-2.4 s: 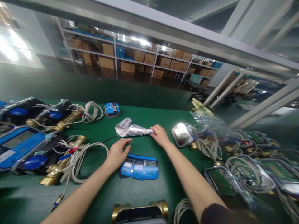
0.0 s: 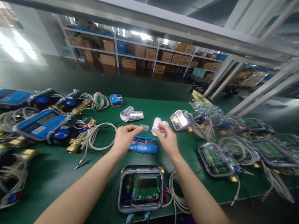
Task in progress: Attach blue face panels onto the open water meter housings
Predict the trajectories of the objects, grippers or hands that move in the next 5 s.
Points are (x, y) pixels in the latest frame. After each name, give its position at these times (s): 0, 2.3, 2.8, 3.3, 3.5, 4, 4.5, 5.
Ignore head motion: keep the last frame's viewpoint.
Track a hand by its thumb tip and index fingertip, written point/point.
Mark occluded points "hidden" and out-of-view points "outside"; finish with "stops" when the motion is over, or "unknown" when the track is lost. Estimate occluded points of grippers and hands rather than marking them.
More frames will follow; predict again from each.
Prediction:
small silver barcode sticker: (144, 127) hidden hidden (130, 174) (131, 171) (32, 188) (72, 174) (96, 166)
blue face panel: (144, 144) hidden hidden (152, 219) (154, 221) (148, 174) (132, 179) (127, 178)
white panel backing paper: hidden hidden hidden (137, 221) (139, 223) outside hidden hidden

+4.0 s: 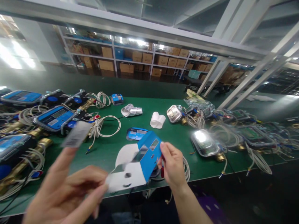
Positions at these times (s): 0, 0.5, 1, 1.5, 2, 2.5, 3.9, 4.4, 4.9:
small silver barcode sticker: (77, 134) (96, 134) (110, 134) (123, 134) (130, 147) (133, 151) (132, 151) (135, 151) (131, 153)
blue face panel: (149, 154) (133, 154) (130, 156) (139, 166) (159, 147) (145, 149) (143, 149) (146, 149) (142, 151)
right hand: (161, 143)/(161, 158) (142, 174)/(138, 165) (148, 153)/(146, 145) (153, 158)/(153, 156) (172, 146)/(175, 146) (161, 146)/(162, 147) (159, 146)/(160, 147) (161, 146)/(162, 147) (158, 147)/(159, 148)

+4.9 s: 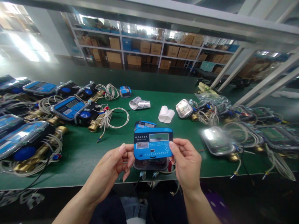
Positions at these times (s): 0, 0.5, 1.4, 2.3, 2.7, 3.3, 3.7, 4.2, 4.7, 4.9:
left hand: (128, 143)/(141, 149) (128, 144)/(140, 148) (128, 143)/(141, 148) (129, 144)/(142, 149) (130, 145)/(142, 148) (138, 145)/(137, 151) (137, 146)/(138, 147) (135, 147)/(136, 142) (130, 143)/(140, 148) (130, 143)/(139, 148)

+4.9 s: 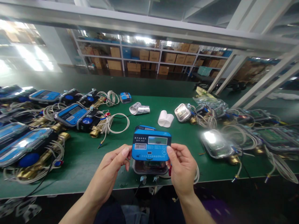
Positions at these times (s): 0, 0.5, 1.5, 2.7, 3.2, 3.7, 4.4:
small silver barcode sticker: (140, 146) (140, 147) (140, 147) (139, 147) (138, 147) (136, 144) (132, 152)
blue face panel: (151, 146) (150, 146) (150, 146) (150, 147) (148, 147) (148, 144) (140, 169)
left hand: (130, 147)/(139, 151) (129, 146)/(139, 149) (131, 147)/(137, 156) (137, 148)/(134, 156) (135, 148)/(132, 157) (131, 146)/(133, 147) (127, 151)/(130, 139)
right hand: (168, 146)/(169, 147) (167, 145)/(168, 147) (166, 146)/(167, 148) (165, 147)/(165, 149) (163, 147)/(164, 148) (162, 152)/(164, 148) (167, 173)/(160, 176)

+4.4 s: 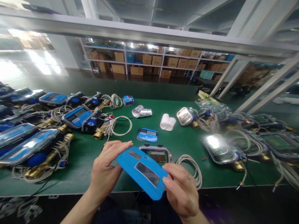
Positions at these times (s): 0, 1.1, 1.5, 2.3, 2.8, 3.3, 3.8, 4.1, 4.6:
small silver barcode sticker: (135, 154) (142, 164) (140, 164) (145, 164) (147, 164) (145, 166) stops
blue face panel: (143, 172) (153, 165) (152, 164) (154, 162) (157, 163) (153, 164) stops
left hand: (130, 153)/(133, 142) (139, 165)/(137, 163) (135, 162)/(134, 160) (136, 170)/(135, 174) (139, 168)/(138, 172) (139, 171)/(137, 172) (137, 169)/(136, 170) (138, 168)/(137, 170) (139, 170)/(137, 173)
right hand: (168, 176)/(162, 179) (168, 171)/(169, 166) (166, 171)/(168, 167) (168, 166)/(175, 157) (172, 170)/(173, 175) (167, 169)/(168, 177) (167, 169)/(167, 175) (167, 169)/(167, 175) (170, 167)/(168, 173)

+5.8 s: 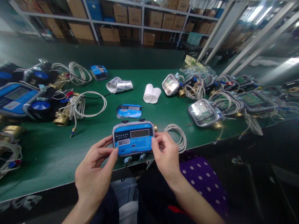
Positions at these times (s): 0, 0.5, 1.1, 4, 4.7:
blue face panel: (134, 139) (131, 140) (134, 141) hidden outside
water meter housing with cable: (134, 139) (134, 139) (135, 141) hidden outside
water meter housing with cable: (203, 113) (203, 113) (203, 113) (175, 129) (131, 142)
left hand: (117, 149)/(115, 151) (118, 142)/(110, 131) (135, 142)/(111, 112) (157, 156)/(143, 127) (123, 157)/(108, 119)
right hand: (153, 137)/(153, 145) (151, 137)/(157, 144) (147, 141)/(149, 129) (175, 108)/(176, 107) (167, 138)/(164, 140)

